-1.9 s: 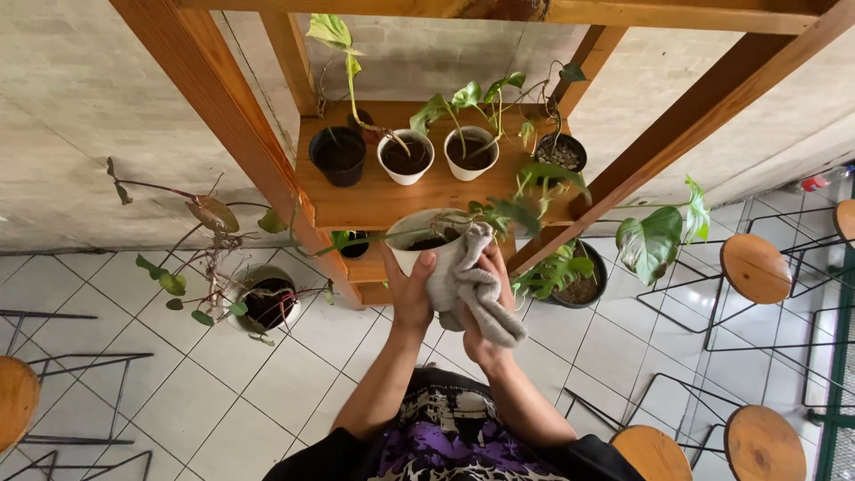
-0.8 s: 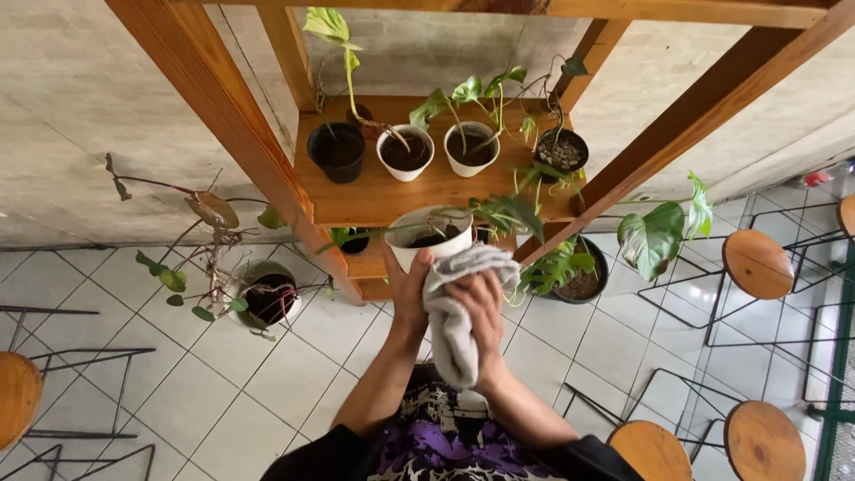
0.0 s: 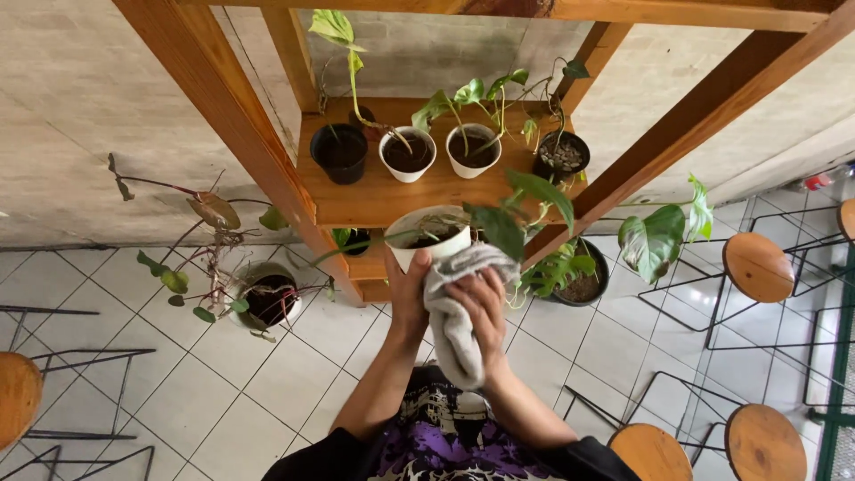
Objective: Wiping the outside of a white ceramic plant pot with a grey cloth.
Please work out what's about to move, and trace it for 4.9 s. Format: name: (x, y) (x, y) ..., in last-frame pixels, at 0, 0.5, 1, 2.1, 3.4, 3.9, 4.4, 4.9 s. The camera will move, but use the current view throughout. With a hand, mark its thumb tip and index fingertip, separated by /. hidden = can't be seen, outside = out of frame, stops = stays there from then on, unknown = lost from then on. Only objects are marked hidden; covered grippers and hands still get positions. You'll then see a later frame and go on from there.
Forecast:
white pot with vine plant: (427, 240) (432, 238) (436, 237) (442, 236) (448, 238) (448, 236) (441, 235) (441, 239)
grey cloth: (458, 307) (465, 297) (470, 280) (472, 294) (475, 290) (479, 276) (462, 296) (470, 288)
left hand: (430, 249)/(395, 221) (418, 248)/(415, 228) (388, 246)/(408, 222) (435, 250)/(439, 249) (441, 241)/(429, 233) (441, 245)/(424, 234) (437, 248)/(416, 232) (454, 245)/(427, 247)
right hand: (438, 302)/(438, 291) (452, 291)/(463, 262) (447, 289)/(469, 242) (471, 275)/(472, 255) (486, 272)/(460, 239) (461, 280)/(476, 258) (442, 299)/(464, 275) (463, 284)/(467, 263)

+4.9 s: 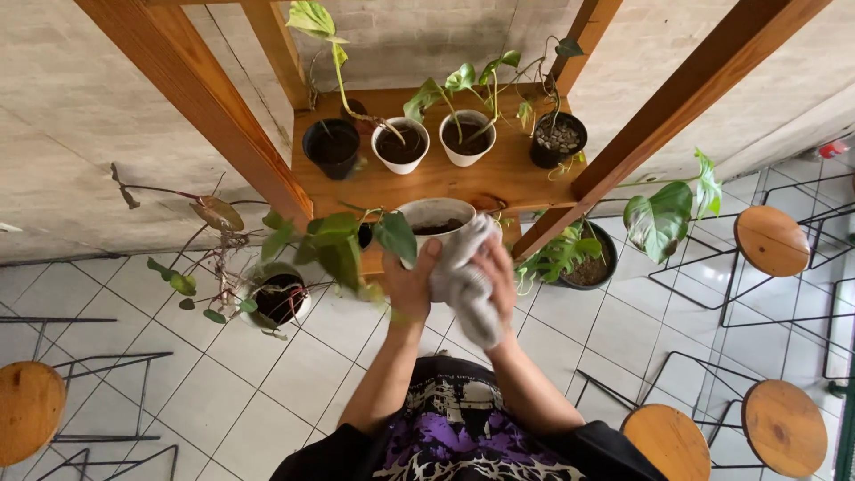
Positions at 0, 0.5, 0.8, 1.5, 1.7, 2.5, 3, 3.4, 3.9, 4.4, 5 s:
white pot with vine plant: (436, 232) (434, 242) (437, 230) (446, 224) (448, 218) (443, 224) (440, 230) (444, 235) (448, 233) (442, 230) (441, 228)
grey cloth: (465, 281) (481, 274) (469, 282) (460, 287) (462, 277) (460, 285) (477, 273) (483, 279) (494, 271) (491, 265) (469, 291)
left hand: (448, 238)/(423, 242) (439, 231)/(409, 217) (437, 236)/(402, 218) (452, 238)/(416, 214) (457, 235)/(421, 205) (455, 226)/(404, 204) (446, 246)/(400, 216) (462, 258)/(413, 214) (456, 254)/(421, 211) (470, 249)/(404, 208) (454, 242)/(406, 208)
right hand: (459, 277)/(461, 255) (460, 278)/(472, 253) (452, 305)/(458, 263) (441, 308)/(462, 261) (444, 295)/(463, 249) (441, 301)/(464, 258) (460, 282)/(481, 242) (470, 272)/(489, 242) (473, 273)/(493, 237) (482, 269)/(496, 225) (470, 283)/(475, 241)

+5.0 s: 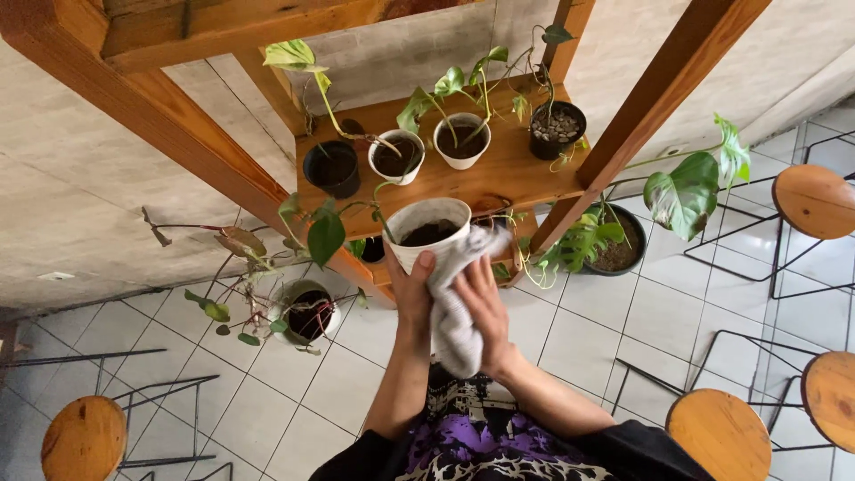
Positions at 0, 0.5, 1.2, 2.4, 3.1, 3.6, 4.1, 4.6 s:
grey cloth: (457, 297) (453, 297) (471, 278) (486, 272) (468, 289) (487, 278) (471, 286) (453, 312)
left hand: (437, 249)/(393, 219) (434, 252)/(411, 218) (430, 253)/(398, 222) (436, 252)/(388, 224) (433, 255)/(392, 220) (444, 256)/(414, 215) (456, 262)/(406, 215) (434, 260)/(398, 221)
right hand: (456, 289)/(460, 245) (440, 322)/(452, 277) (450, 279)/(462, 246) (462, 278)/(475, 242) (451, 285)/(453, 244) (460, 277)/(466, 244) (467, 272)/(466, 234) (439, 319)/(439, 282)

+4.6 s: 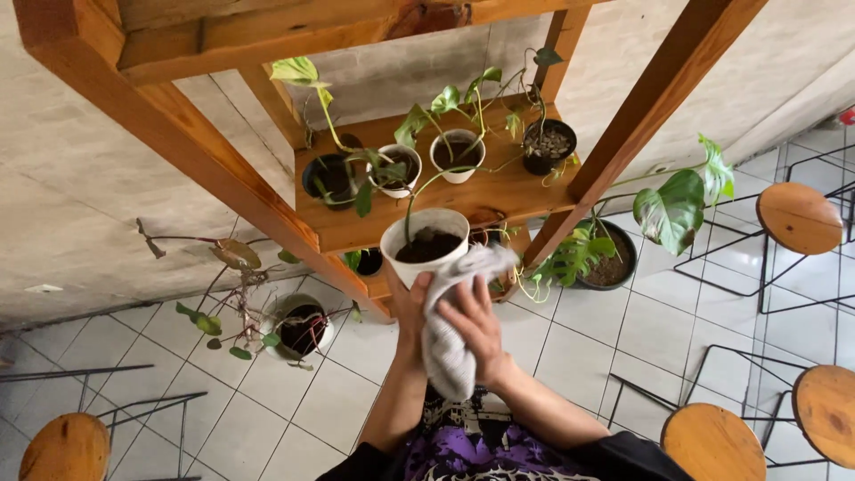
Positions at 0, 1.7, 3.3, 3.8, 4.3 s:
white pot with vine plant: (425, 247) (449, 245) (423, 252) (420, 262) (412, 264)
grey cloth: (452, 318) (481, 317) (441, 319) (446, 319) (450, 307)
left hand: (433, 267)/(397, 230) (456, 269)/(431, 231) (426, 273)/(404, 235) (427, 284)/(407, 247) (419, 283)/(396, 243)
right hand: (438, 325)/(438, 289) (459, 311)/(468, 288) (445, 309)/(450, 272) (427, 321)/(443, 279) (436, 299)/(452, 267)

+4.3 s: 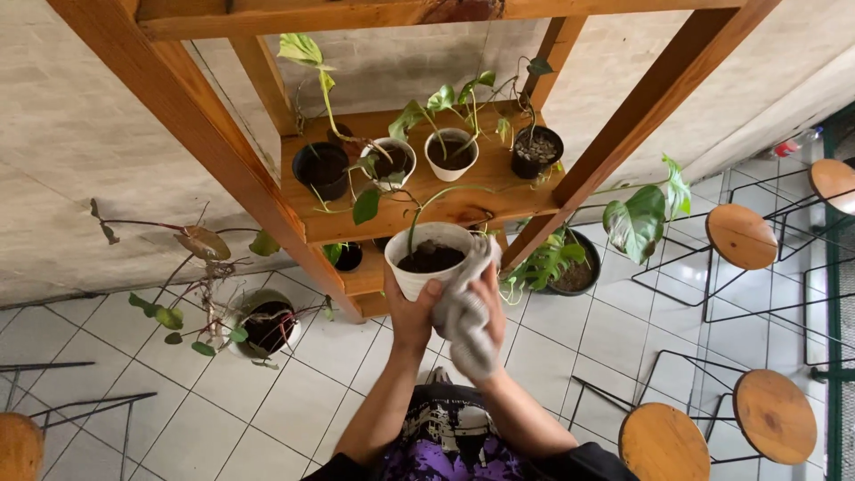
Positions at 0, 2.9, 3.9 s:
grey cloth: (465, 307) (476, 319) (491, 297)
left hand: (440, 282)/(410, 240) (451, 288)/(417, 237) (461, 304)/(411, 240)
right hand: (449, 299)/(470, 267) (496, 288)/(479, 255) (463, 303)/(479, 274)

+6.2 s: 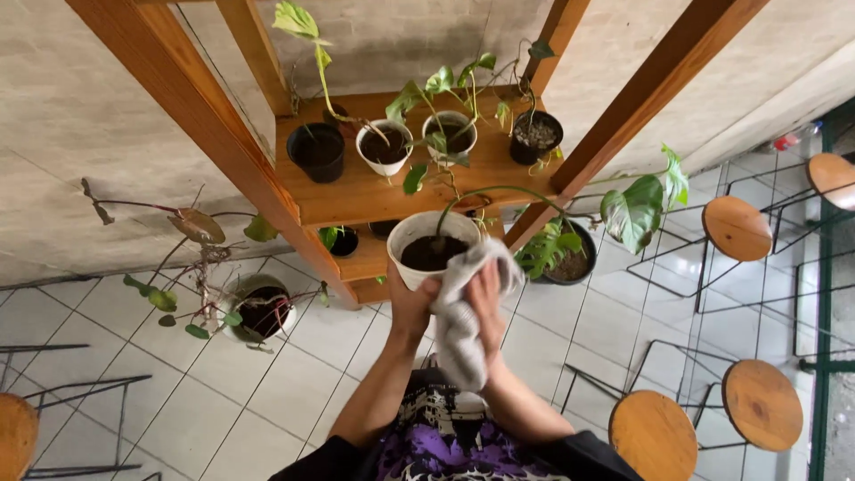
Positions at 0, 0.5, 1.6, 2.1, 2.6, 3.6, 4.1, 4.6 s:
grey cloth: (464, 313) (474, 291) (443, 318) (453, 306) (481, 286) (461, 305) (445, 320) (448, 311)
left hand: (442, 285)/(411, 233) (447, 281)/(410, 227) (431, 266)/(408, 228) (426, 265)/(403, 228) (428, 265)/(406, 223) (435, 273)/(400, 229) (429, 268)/(410, 234) (423, 260)/(404, 222)
right hand: (468, 283)/(464, 267) (482, 262)/(495, 257) (435, 318)/(450, 274) (435, 316)/(451, 270) (455, 275)/(466, 245) (468, 265)/(476, 237) (450, 295)/(451, 276) (442, 304)/(441, 269)

